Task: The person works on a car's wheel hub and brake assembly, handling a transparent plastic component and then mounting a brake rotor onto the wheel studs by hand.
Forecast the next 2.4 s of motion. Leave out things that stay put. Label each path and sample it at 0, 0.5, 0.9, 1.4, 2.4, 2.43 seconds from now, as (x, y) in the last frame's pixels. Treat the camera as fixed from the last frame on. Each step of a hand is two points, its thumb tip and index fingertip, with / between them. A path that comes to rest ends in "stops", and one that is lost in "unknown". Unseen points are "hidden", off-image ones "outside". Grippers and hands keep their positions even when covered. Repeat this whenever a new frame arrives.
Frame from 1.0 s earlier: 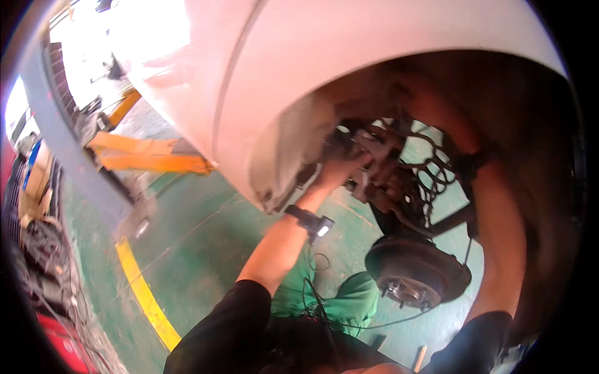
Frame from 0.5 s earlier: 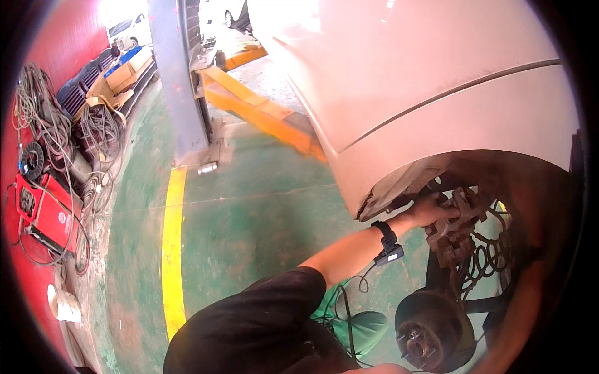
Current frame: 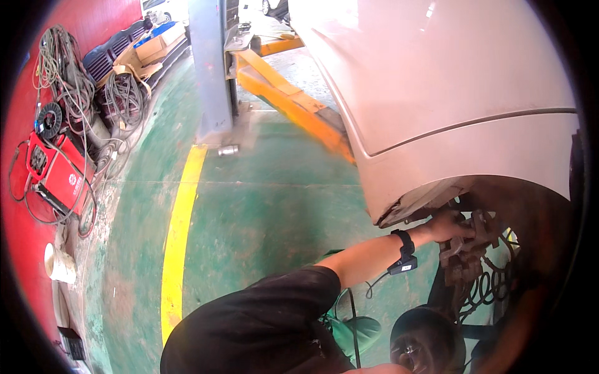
right hand: (546, 202)/(543, 196) (547, 198)/(542, 192) (536, 218)/(533, 208) (540, 228)/(540, 219) (526, 216)/(529, 199) (527, 213)/(530, 196)

